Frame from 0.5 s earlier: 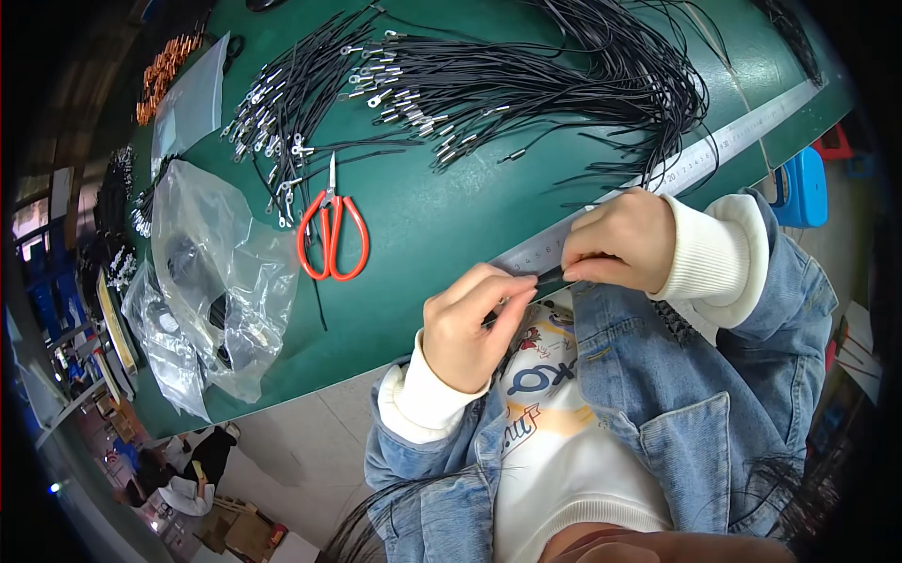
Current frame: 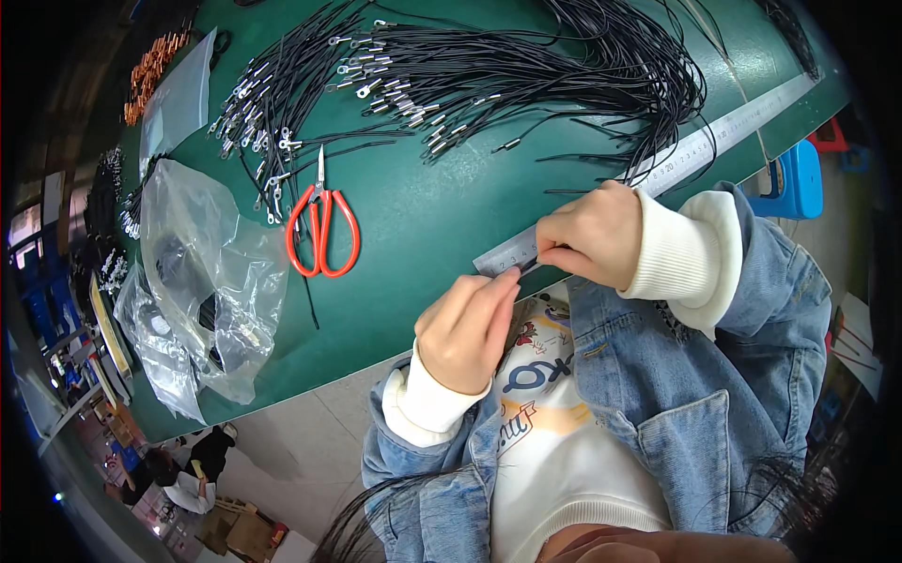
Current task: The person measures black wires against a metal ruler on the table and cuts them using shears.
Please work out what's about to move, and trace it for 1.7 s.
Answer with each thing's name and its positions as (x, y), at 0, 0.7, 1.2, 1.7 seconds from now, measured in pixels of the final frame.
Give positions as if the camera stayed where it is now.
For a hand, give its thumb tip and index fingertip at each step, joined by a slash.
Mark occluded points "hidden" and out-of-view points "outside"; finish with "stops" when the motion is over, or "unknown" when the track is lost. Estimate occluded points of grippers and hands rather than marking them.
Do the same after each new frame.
black wire: (527, 267) (498, 276) (505, 274) (509, 273)
left hand: (505, 292)/(507, 269) (475, 295)/(474, 280) (482, 295)/(483, 282) (487, 292)/(487, 278)
right hand: (551, 256)/(558, 251) (530, 263)/(542, 255) (536, 262)/(551, 253) (543, 262)/(555, 255)

